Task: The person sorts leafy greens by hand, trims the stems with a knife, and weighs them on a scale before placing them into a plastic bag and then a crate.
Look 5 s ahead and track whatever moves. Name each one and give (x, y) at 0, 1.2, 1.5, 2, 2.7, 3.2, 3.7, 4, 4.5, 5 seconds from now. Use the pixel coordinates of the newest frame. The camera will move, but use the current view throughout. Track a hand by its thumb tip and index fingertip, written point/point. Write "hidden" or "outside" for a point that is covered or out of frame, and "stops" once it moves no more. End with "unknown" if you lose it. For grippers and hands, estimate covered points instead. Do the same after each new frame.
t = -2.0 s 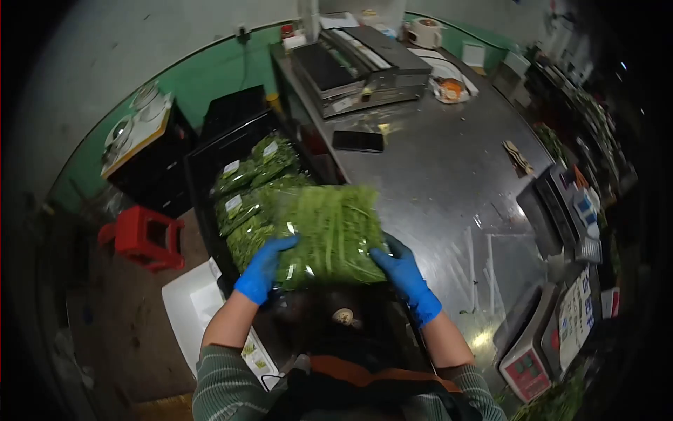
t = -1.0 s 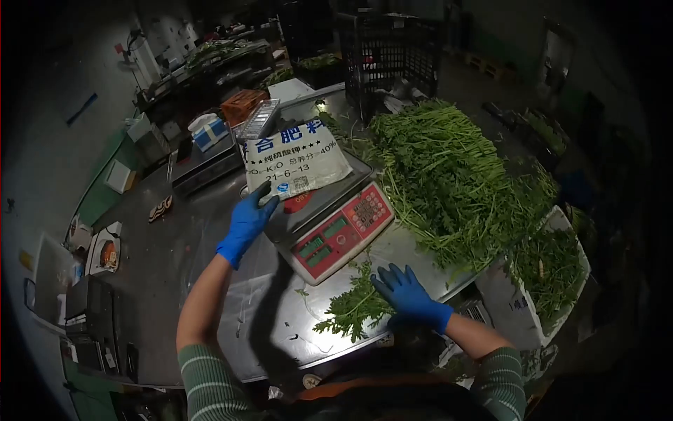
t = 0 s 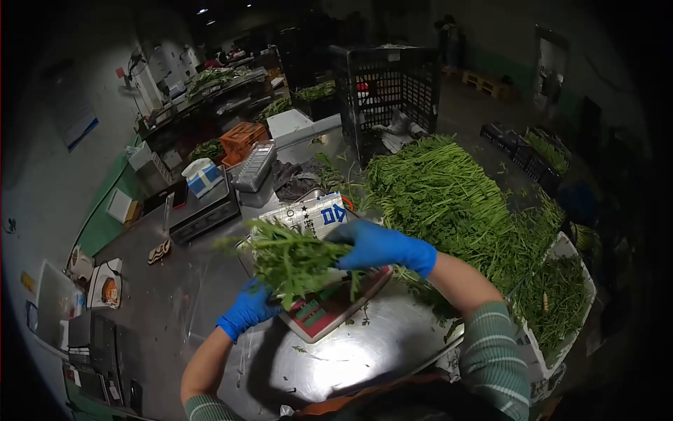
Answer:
white sack sheet with blue print: (305, 226) (325, 231) stops
bunch of long-stemmed greens: hidden (428, 159) (419, 164) (426, 163) (448, 175) (450, 182) (467, 201) (473, 202) (470, 201) (465, 202)
left hand: (277, 301)/(285, 280) (460, 193)/(446, 171) (461, 205)/(445, 183) (452, 181)/(444, 158) (461, 187)/(447, 168) (464, 191)/(442, 166) (475, 213)/(466, 186) (486, 212)/(474, 176) (422, 171)/(415, 169) (472, 176)/(457, 160)
right hand: (336, 267)/(323, 249) (445, 162)/(437, 153) (442, 164)/(431, 156) (450, 167)/(446, 158) (472, 170)/(465, 162) (471, 182)/(462, 166) (484, 189)/(476, 182) (489, 196)/(478, 184) (493, 203)/(479, 186) (488, 199)/(478, 191)

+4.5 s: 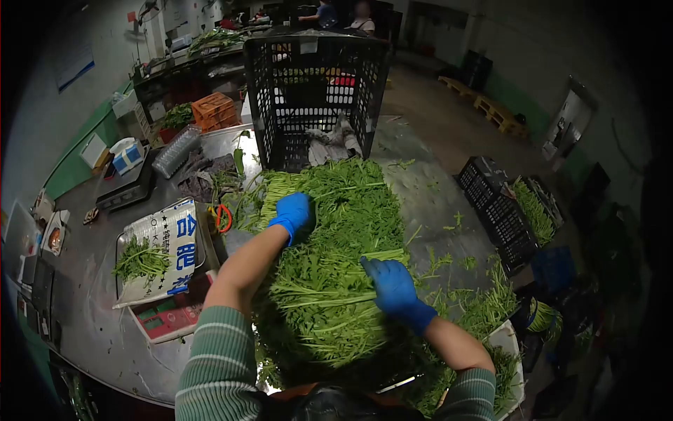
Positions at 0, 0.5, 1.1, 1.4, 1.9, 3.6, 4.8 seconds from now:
bunch of long-stemmed greens: (342, 274) (337, 272) (333, 276) (298, 233) (198, 211) (427, 343) (497, 375)
knife with a wooden handle: hidden hidden hidden hidden hidden (440, 390) (481, 408)
left hand: (308, 207)/(305, 201) (337, 248)/(341, 212) (342, 285)/(337, 241) (301, 228)/(308, 220) (174, 185)/(191, 181) (409, 361)/(408, 358) (481, 387)/(488, 384)
right hand: (381, 286)/(365, 258) (378, 277)/(365, 261) (371, 247)/(357, 232) (406, 218)/(413, 186) (321, 276)/(328, 254) (450, 390)/(449, 395) (488, 415)/(486, 414)

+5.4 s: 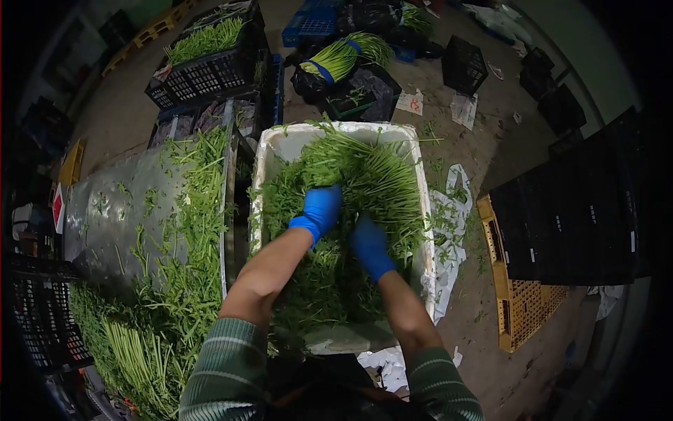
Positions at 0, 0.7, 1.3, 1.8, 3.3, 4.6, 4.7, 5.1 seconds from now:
bunch of long-stemmed greens: (324, 177) (215, 256) (324, 232) (245, 370) (149, 324) (169, 339) (157, 388) hidden
left hand: (330, 202)/(331, 194) (188, 237)/(157, 194) (192, 370)/(187, 350) (221, 410)/(180, 377) outside/(148, 372) (161, 401)/(170, 360) (123, 412)/(121, 389) unknown
right hand: (359, 234)/(364, 226) (191, 289)/(187, 248) (342, 248)/(336, 237) (244, 359)/(219, 330) (127, 354)/(117, 322) (130, 331)/(125, 327) (139, 387)/(130, 386) outside

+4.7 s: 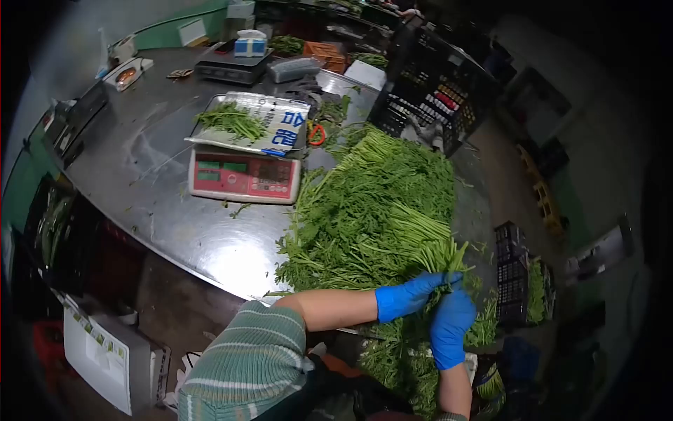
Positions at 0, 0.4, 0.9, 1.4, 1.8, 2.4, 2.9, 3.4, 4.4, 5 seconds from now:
bunch of long-stemmed greens: (429, 295) (271, 73) (246, 116) (271, 131) stops
bunch of long-stemmed greens: hidden hidden (397, 223) (386, 226) (392, 224) (396, 222) (350, 142) (380, 114) (421, 364) (432, 390)
knife with a wooden handle: (387, 413) (387, 413) (387, 413) (387, 413) (387, 413) (387, 413) (387, 413) (387, 413) (413, 414) (404, 419)
left hand: (457, 276)/(459, 279) (275, 95)/(282, 73) (239, 113)/(235, 104) (405, 230)/(419, 209) (406, 239)/(412, 223) (411, 232)/(423, 213) (381, 122)/(384, 113) (429, 82)/(432, 79) (432, 379)/(427, 380) (438, 396)/(440, 395)
right hand: (450, 294)/(456, 289) (392, 246)/(407, 225) (422, 239)/(428, 210) (413, 248)/(420, 233) (432, 233)/(433, 220) (416, 228)/(426, 216) (402, 227)/(405, 224) (457, 208)/(469, 203) (413, 405)/(413, 408) outside

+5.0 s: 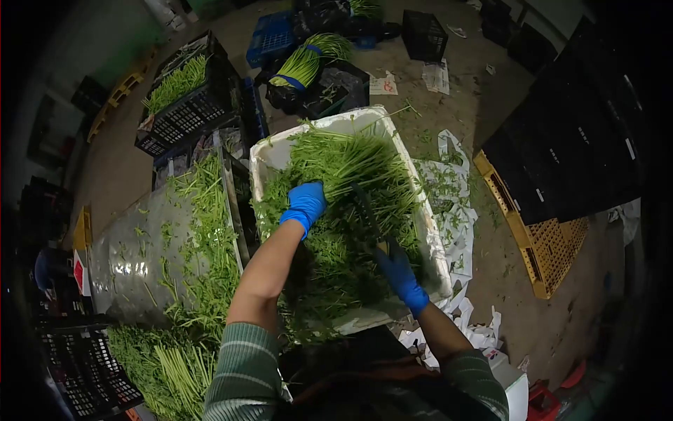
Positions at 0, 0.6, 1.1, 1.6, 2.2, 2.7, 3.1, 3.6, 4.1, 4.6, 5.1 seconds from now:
bunch of long-stemmed greens: (319, 189) (309, 202) (253, 236) (334, 235) (216, 247) (174, 279) (206, 191) (193, 307) (216, 403) outside outside
knife with a wooden handle: (371, 224) hidden hidden hidden (350, 248) stops
left hand: (318, 196)/(316, 192) (312, 209)/(310, 207) (225, 233)/(216, 212) (184, 340)/(165, 316) (166, 344)/(141, 320) (142, 373)/(142, 339) (203, 364)/(203, 347) (144, 363)/(149, 336) outside outside unknown
right hand: (376, 251)/(380, 240) (342, 216)/(349, 215) (241, 276)/(234, 223) (342, 249)/(331, 234) (194, 311)/(188, 276) (147, 337)/(130, 315) (182, 241)/(164, 231) (170, 357)/(145, 356) (147, 412)/(150, 409) outside outside

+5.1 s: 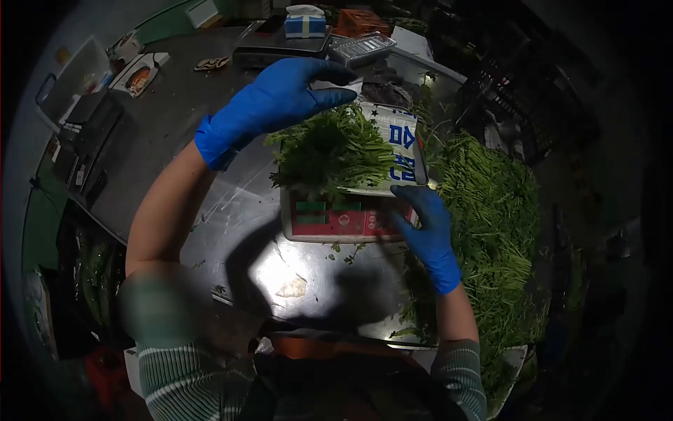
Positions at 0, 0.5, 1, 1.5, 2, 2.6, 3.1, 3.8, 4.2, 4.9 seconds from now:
white sack sheet with blue print: (360, 149) (360, 149) (360, 149) (360, 149) (360, 149) (360, 149) (360, 149) (363, 155) (361, 160) (173, 151)
bunch of long-stemmed greens: (331, 149) (331, 149) (331, 149) (331, 149) (331, 149) (331, 149) (331, 149) (337, 145) (280, 166) (187, 208)
a few thin leafy stalks: hidden hidden hidden hidden (534, 196) (394, 285) (384, 134) hidden hidden hidden
left hand: (343, 97)/(344, 77) (382, 160)/(382, 95) (369, 144)/(383, 99) (418, 178)/(440, 145) (473, 166)/(495, 140) (389, 282)/(389, 287) (411, 143)/(403, 123) (371, 139)/(382, 120) (367, 156)/(355, 136) (163, 172)/(154, 151)
right hand: (397, 214)/(400, 189) (373, 210)/(378, 172) (509, 226)/(509, 219) (504, 249)/(507, 245) (555, 227)/(552, 221) (407, 280)/(405, 274) (376, 210)/(388, 177) (356, 181)/(365, 147) (357, 176)/(361, 149) (243, 159)/(241, 153)

